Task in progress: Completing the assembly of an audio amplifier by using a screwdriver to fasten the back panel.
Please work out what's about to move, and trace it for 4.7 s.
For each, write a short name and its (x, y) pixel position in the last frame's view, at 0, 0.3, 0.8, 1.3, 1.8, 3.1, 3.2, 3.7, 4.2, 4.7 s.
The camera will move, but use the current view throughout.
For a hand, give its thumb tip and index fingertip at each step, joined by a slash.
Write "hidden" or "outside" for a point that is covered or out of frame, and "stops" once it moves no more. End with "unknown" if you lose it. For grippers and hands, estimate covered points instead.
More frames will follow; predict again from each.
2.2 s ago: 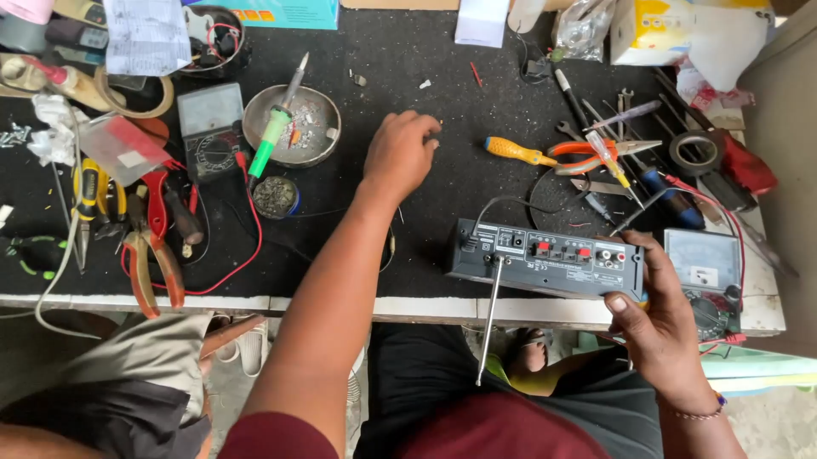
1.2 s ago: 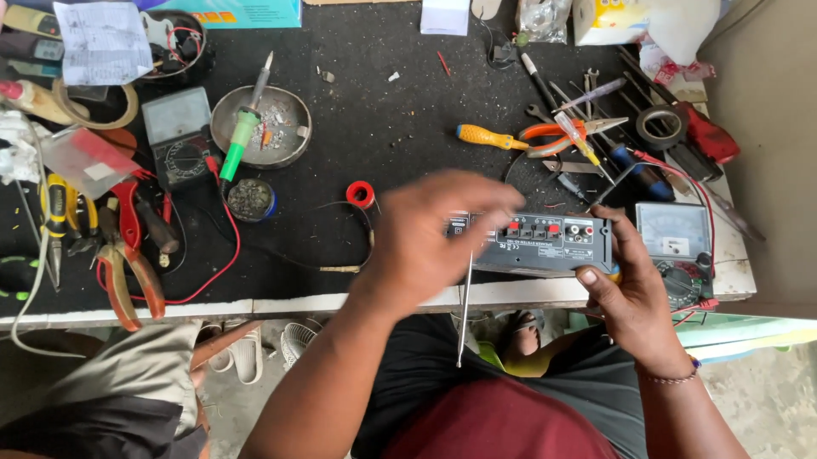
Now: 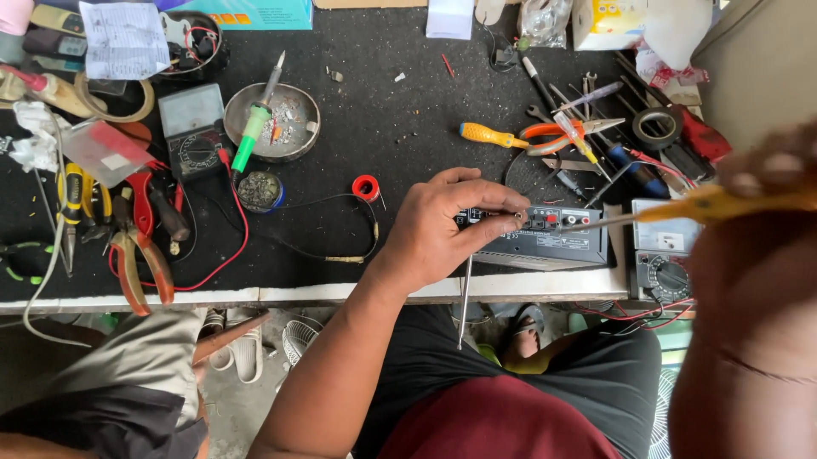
yellow screwdriver with blue cap: (696, 207) (656, 190) (653, 185) (656, 174) (622, 180) (557, 154) (558, 155) (567, 163) (596, 207) (581, 226)
left hand: (520, 223)/(524, 209) (519, 229)/(524, 205) (521, 229)/(524, 206) (521, 224)/(521, 202) (522, 240)/(530, 221) (514, 239)/(520, 230) (515, 240)/(519, 229) (514, 238)/(526, 225) (493, 237)/(528, 227) (490, 236)/(525, 225)
right hand: outside/(813, 167) (769, 129)/(745, 148) (759, 124)/(734, 144) (678, 155)/(753, 81) (585, 180)/(668, 112) (523, 174)/(534, 95) (523, 173)/(537, 95) (529, 176)/(551, 100) (572, 219)/(602, 133) (576, 245)/(591, 165)

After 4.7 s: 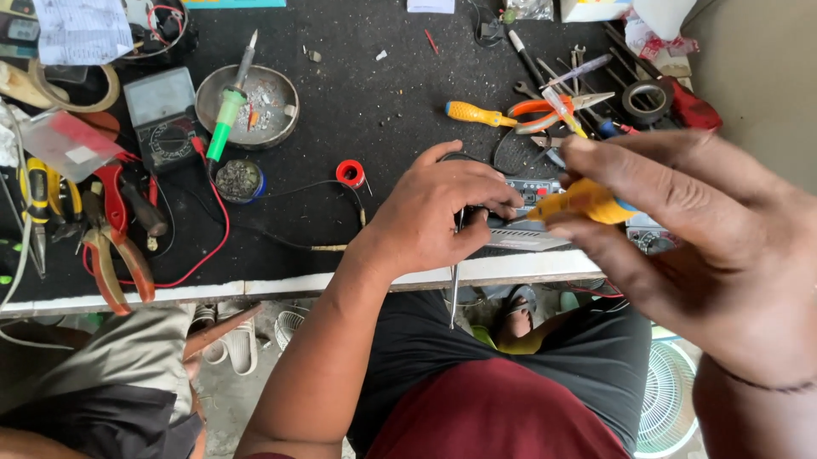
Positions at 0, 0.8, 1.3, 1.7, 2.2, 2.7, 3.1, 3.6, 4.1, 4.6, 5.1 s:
yellow screwdriver with blue cap: (572, 204) (565, 204) (589, 179) (585, 176) (548, 201) (551, 194) (564, 184) (571, 192) (566, 186) (564, 192) (554, 190)
left hand: (478, 218)/(514, 205) (477, 218)/(515, 205) (476, 220)/(515, 205) (480, 223)/(515, 203) (516, 229)/(523, 214) stops
right hand: (567, 224)/(582, 137) (586, 233)/(562, 143) (565, 185)/(594, 81) (611, 201)/(527, 200) (592, 220)/(533, 152) (571, 207)/(539, 135) (577, 208)/(567, 110) (564, 199)/(562, 125) (570, 207)/(557, 118) (583, 215)/(560, 130) (576, 213)/(551, 136)

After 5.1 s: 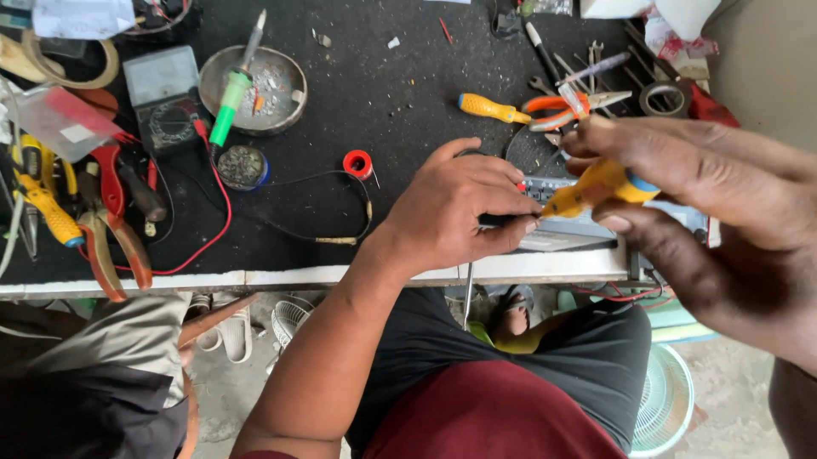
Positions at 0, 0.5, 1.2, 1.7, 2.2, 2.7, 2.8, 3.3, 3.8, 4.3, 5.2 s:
black audio amplifier: (543, 221) (544, 224) (544, 225) (544, 224) (541, 219) (550, 215) (552, 218) (524, 211) (523, 212) (521, 212) (542, 219)
yellow screwdriver with blue cap: (590, 190) (594, 192) (590, 201) (593, 186) (586, 188) (805, 193) (701, 235) (639, 244) (633, 247) (630, 247) (638, 256)
left hand: (532, 222)/(537, 214) (536, 224)/(536, 214) (531, 222)/(537, 216) (535, 219)/(536, 214) (532, 221)/(535, 213) (533, 214)/(540, 214) (535, 213)/(544, 209) (357, 60)/(370, 48) (396, 111)/(398, 101) (408, 105)/(408, 107) (636, 174)/(654, 173)
right hand: (611, 215)/(590, 133) (589, 215)/(592, 129) (585, 224)/(597, 152) (586, 210)/(591, 148) (575, 222)/(587, 154) (771, 195)/(795, 175) (641, 234)/(667, 171) (582, 246)/(613, 185) (581, 248)/(612, 186) (581, 247)/(611, 187) (587, 254)/(618, 191)

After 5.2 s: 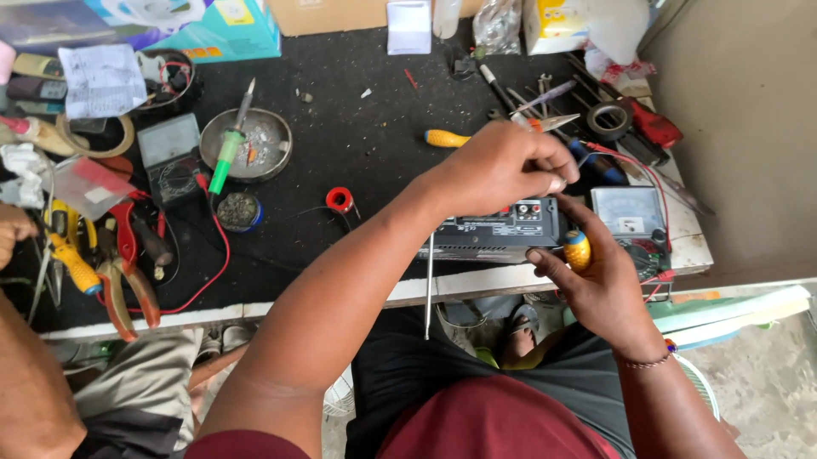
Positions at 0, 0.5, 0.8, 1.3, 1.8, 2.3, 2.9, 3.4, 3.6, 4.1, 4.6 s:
yellow screwdriver with blue cap: (577, 254) (735, 215) (727, 164) (704, 142) (698, 145) (699, 142) (663, 127) (640, 119) (633, 120) (644, 123) (644, 128)
left hand: (558, 182)/(573, 179) (561, 185)/(572, 176) (563, 194)/(571, 186) (563, 200)/(572, 188) (563, 200)/(572, 186) (564, 194)/(575, 178) (565, 201)/(580, 184) (557, 202)/(569, 193) stops
right hand: (532, 256)/(554, 198) (758, 200)/(774, 147) (786, 130)/outside (739, 106)/(792, 84) (712, 99)/(791, 81) (717, 88)/(815, 47) (663, 103)/(735, 46) (620, 103)/(673, 47) (614, 106)/(663, 47) (629, 106)/(681, 51) (629, 112)/(686, 57)

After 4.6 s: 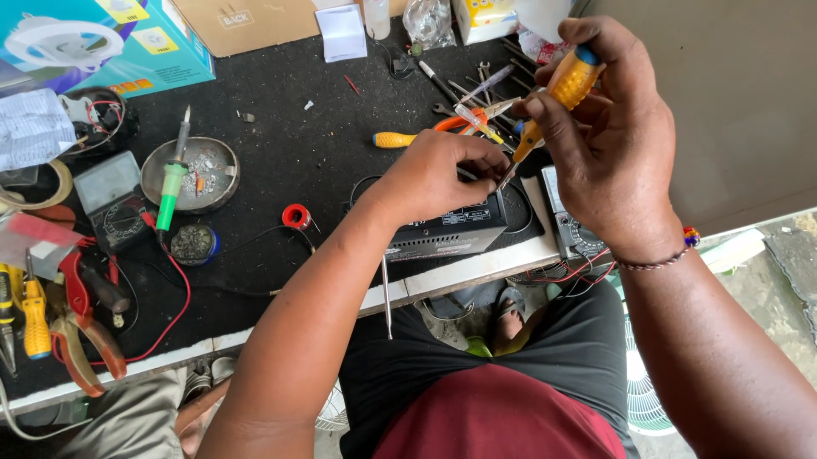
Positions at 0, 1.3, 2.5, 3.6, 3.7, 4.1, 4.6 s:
yellow screwdriver with blue cap: (551, 110) (546, 129) (532, 131) (534, 126) (531, 120) (544, 119) (529, 125)
left hand: (493, 188)/(507, 176) (482, 179)/(508, 178) (472, 172)/(505, 176) stops
right hand: (536, 96)/(574, 37) (551, 124)/(553, 44) (527, 127)/(522, 31) (519, 136)/(511, 62) (520, 130)/(514, 55) (538, 105)/(548, 54) (518, 142)/(514, 66)

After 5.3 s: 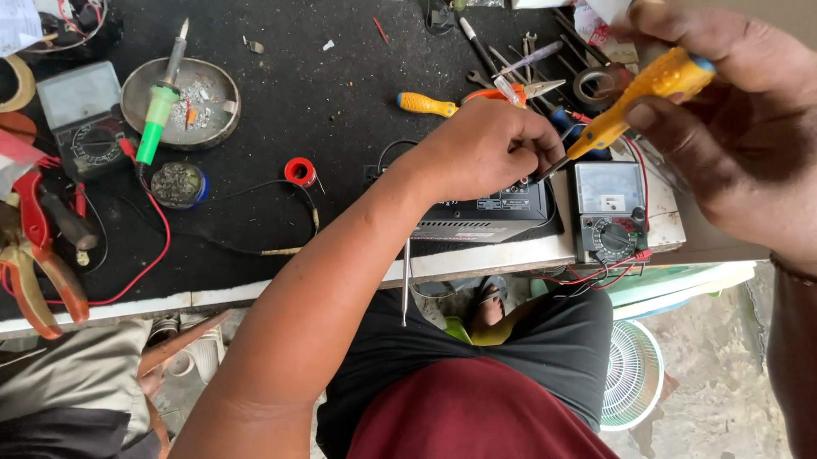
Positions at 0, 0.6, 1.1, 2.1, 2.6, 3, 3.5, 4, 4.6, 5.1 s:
black audio amplifier: (479, 213) (479, 213) (479, 215) (461, 207) (457, 206) (458, 205) (455, 208) (448, 212) (450, 211) (429, 214)
yellow screwdriver with blue cap: (628, 112) (621, 114) (627, 117) (565, 230) (560, 229) (559, 229) (557, 230) (556, 231) (560, 230) hidden
left hand: (520, 151)/(555, 166) (524, 152)/(555, 164) (523, 153)/(555, 165) (292, 84)/(300, 75) (327, 120)/(329, 112) (330, 108)/(330, 111) (357, 178)/(362, 163) (354, 187)/(363, 174) (355, 183)/(367, 171) (349, 180)/(363, 168)
right hand: (633, 109)/(642, 22) (613, 125)/(625, 34) (609, 126)/(644, 34) (524, 219)/(537, 157) stops

